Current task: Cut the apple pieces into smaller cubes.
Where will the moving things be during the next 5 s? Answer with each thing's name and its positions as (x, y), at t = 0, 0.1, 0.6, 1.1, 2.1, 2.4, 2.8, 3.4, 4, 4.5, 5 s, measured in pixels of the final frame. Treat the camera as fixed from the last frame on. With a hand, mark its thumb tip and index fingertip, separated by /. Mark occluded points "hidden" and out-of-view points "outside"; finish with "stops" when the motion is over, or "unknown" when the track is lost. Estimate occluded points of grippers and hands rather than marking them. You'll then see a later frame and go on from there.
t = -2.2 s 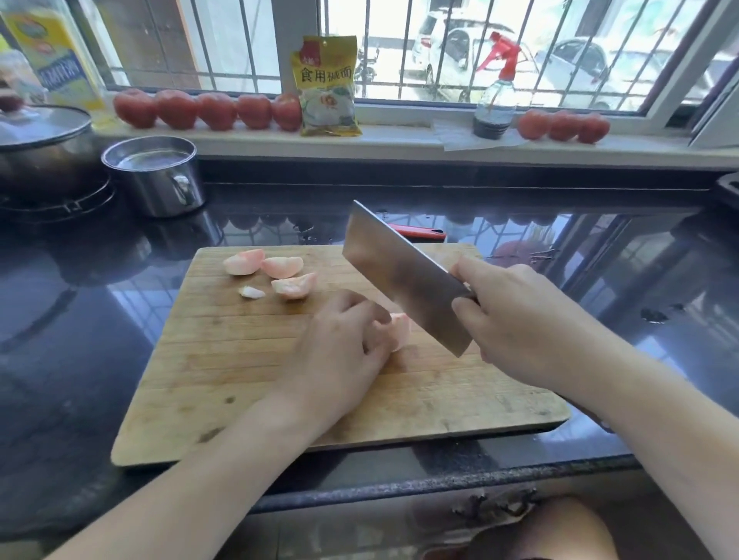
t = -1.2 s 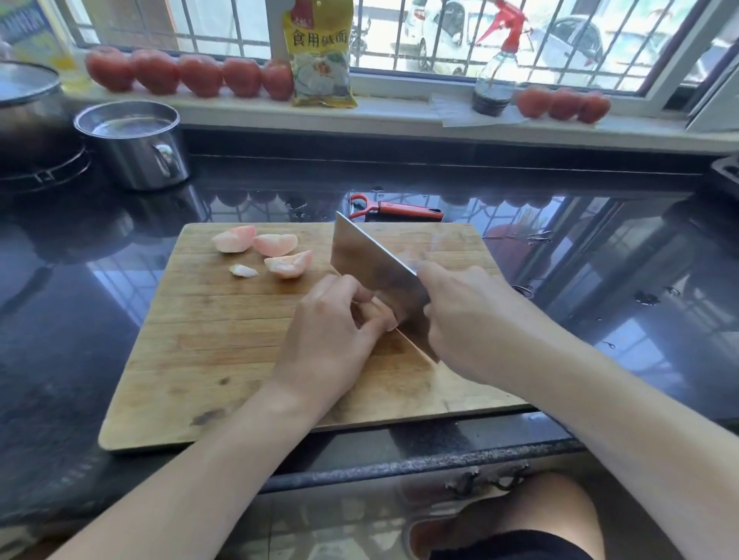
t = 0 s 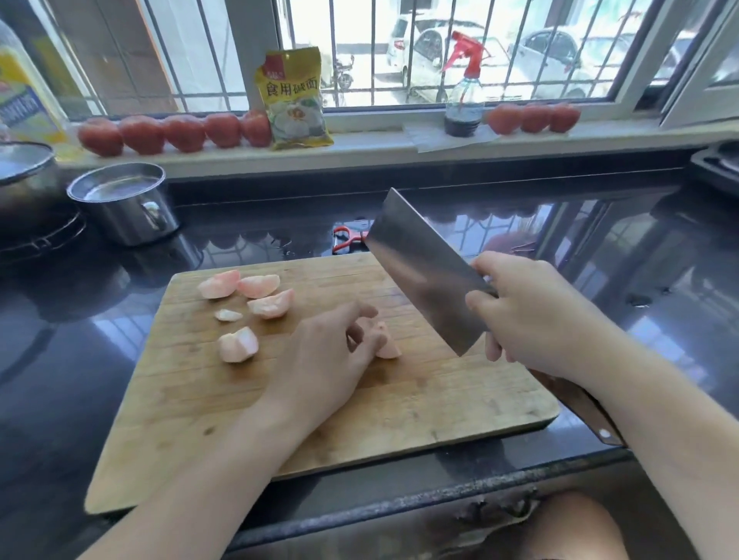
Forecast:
steel cleaver with wooden handle: (436, 277) (422, 286) (391, 312) (394, 320) (389, 314) (395, 316) (394, 318) (371, 314) (403, 305) (393, 317) (397, 310)
left hand: (381, 329)/(379, 315) (380, 332)/(375, 328) (378, 334)/(362, 348) (379, 338)/(365, 347) (379, 336)/(362, 346) (378, 336)/(360, 346) (379, 336)/(362, 346) (377, 339)/(363, 347) (370, 348)/(370, 347) (370, 343)/(373, 345) (366, 345)/(367, 351)
right hand: (482, 291)/(463, 298) (472, 300)/(462, 313) (441, 330)/(448, 335) (442, 340)/(445, 338) (442, 327)/(444, 330) (448, 329)/(449, 334) (446, 333)/(450, 335) (420, 340)/(418, 331) (443, 316)/(441, 319) (441, 325)/(448, 332) (447, 322)/(446, 324)

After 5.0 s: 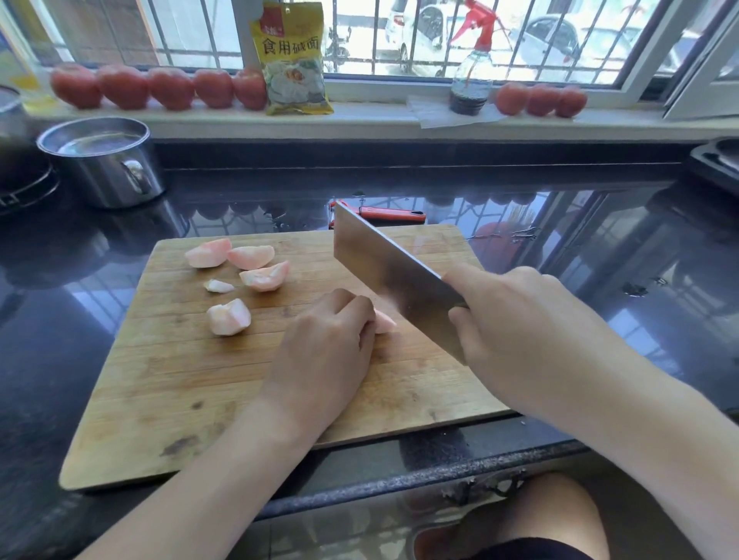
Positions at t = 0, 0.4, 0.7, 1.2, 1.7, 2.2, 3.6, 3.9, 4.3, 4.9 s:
steel cleaver with wooden handle: (404, 284) (432, 269) (430, 274) (411, 289) (384, 280) (425, 268) (393, 277) (397, 286) (397, 287) (401, 275)
left hand: (364, 322)/(366, 328) (383, 319)/(380, 322) (367, 315)/(373, 318) (379, 315)/(383, 319) (381, 309)/(389, 317) (355, 315)/(369, 319) (369, 316)/(384, 321) (363, 316)/(379, 322) (360, 318)/(378, 324) (360, 319)/(372, 324)
right hand: (457, 299)/(456, 301) (476, 281)/(468, 289) (481, 288)/(479, 301) (454, 295)/(460, 304) (429, 297)/(427, 297) (471, 280)/(477, 294) (425, 290)/(428, 295) (443, 301)/(450, 307) (448, 302)/(447, 305) (442, 288)/(450, 298)

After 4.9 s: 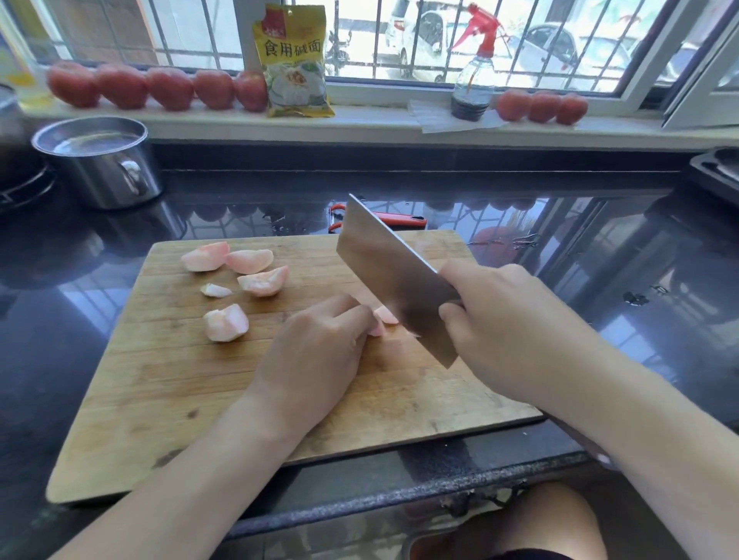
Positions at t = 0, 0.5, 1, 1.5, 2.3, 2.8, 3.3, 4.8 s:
steel cleaver with wooden handle: (404, 283) (401, 295) (373, 290) (393, 295) (389, 303) (379, 307) (389, 298) (422, 310)
small peeled apple wedge: (378, 324) (377, 327) (374, 328) (368, 330) (368, 329) (366, 328) (369, 330) (418, 302)
left hand: (360, 326)/(373, 332) (360, 328)/(371, 334) (356, 326)/(369, 336) (350, 319)/(350, 324) (365, 320)/(356, 328) (362, 325)/(355, 334) (362, 319)/(356, 326) (273, 198)/(302, 199)
right hand: (445, 297)/(453, 308) (448, 312)/(453, 315) (405, 317)/(403, 312) (440, 308)/(448, 316) (437, 317)/(446, 324) (416, 330)/(424, 329) (430, 313)/(444, 323) (517, 309)/(480, 315)

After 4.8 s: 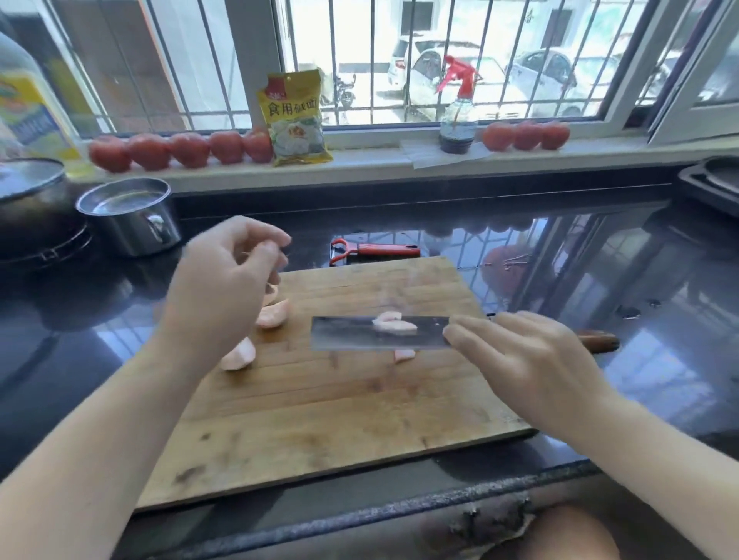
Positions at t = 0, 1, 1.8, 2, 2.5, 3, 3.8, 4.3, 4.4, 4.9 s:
steel cleaver with wooden handle: (406, 333) (469, 264) (443, 307) (388, 353) (425, 290) (448, 249) (417, 278) (444, 287) (452, 285) (501, 303)
peeled apple chunk: (239, 354) (239, 354) (239, 354) (239, 354) (232, 354) (310, 355) (315, 340) stops
small peeled apple wedge: (395, 326) (413, 291) stops
left hand: (269, 244)/(292, 243) (354, 324)/(400, 282) (344, 302)/(331, 291) (252, 290)/(249, 292) (252, 354)/(248, 337) (319, 350)/(325, 321) (313, 350)/(317, 322) (428, 236)/(429, 236) (422, 245)/(428, 245) (423, 238)/(429, 235)
right hand: (491, 327)/(460, 335) (495, 291)/(476, 285) (480, 323)/(454, 327) (439, 356)/(438, 375) (472, 297)/(463, 307) (478, 271)/(473, 271) (488, 289)/(463, 288) (522, 276)/(489, 284) (534, 282)/(500, 278) (598, 315)/(552, 299)

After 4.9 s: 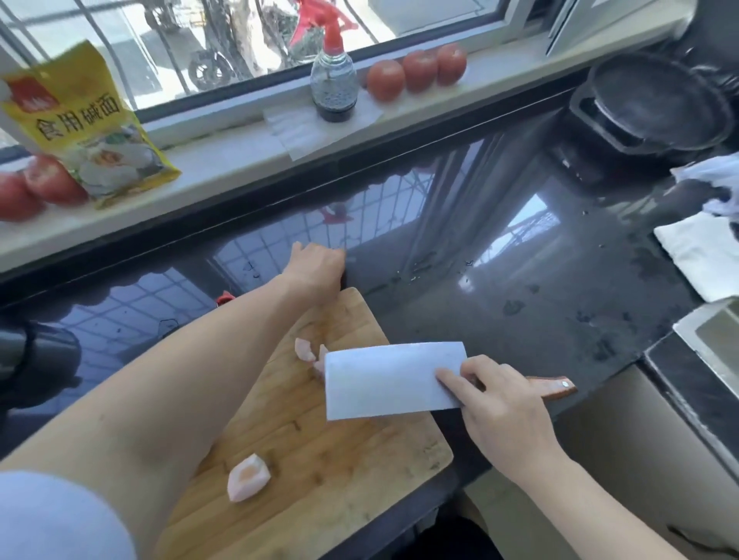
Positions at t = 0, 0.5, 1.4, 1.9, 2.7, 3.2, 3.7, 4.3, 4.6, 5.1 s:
steel cleaver with wooden handle: (410, 379) (432, 375) (296, 467) (302, 486) (304, 493) (312, 482) (305, 467) (319, 482) (292, 452) (311, 488)
peeled apple chunk: (248, 477) (248, 477) (282, 496) (291, 494) (286, 489) (291, 480) stops
left hand: (326, 274)/(331, 271) (260, 325)/(276, 311) (277, 493)/(268, 501) (287, 489)/(277, 503) (276, 494)/(291, 480) (283, 479)/(294, 465) (286, 456)/(276, 466) (290, 471)/(284, 470) (283, 457)/(279, 468) (286, 458)/(279, 470)
right hand: (486, 385)/(452, 371) (478, 405)/(458, 376) (355, 500)/(367, 541) (360, 519)/(369, 550) (380, 544)/(366, 527) (391, 541)/(380, 541) (369, 505)/(373, 531) (401, 535)/(396, 541) (351, 492)/(356, 512) (382, 529)/(385, 552)

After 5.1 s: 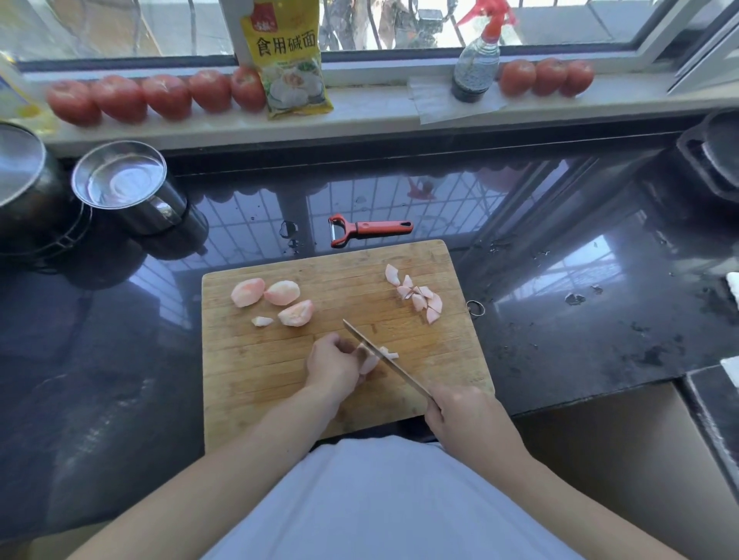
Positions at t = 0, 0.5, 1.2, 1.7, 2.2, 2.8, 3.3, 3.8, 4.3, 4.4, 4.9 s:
steel cleaver with wooden handle: (390, 363) (389, 349) (379, 341) (408, 335) (394, 354) (399, 369) (389, 360) (391, 365) (379, 360) (368, 349) (391, 335)
right hand: (437, 411)/(444, 416) (430, 390)/(441, 409) (414, 378)/(418, 397) (444, 369)/(452, 385) (437, 392)/(454, 412) (444, 407)/(447, 418) (433, 400)/(444, 417) (435, 404)/(441, 420) (423, 390)/(421, 402) (413, 382)/(415, 395) (432, 373)/(445, 393)

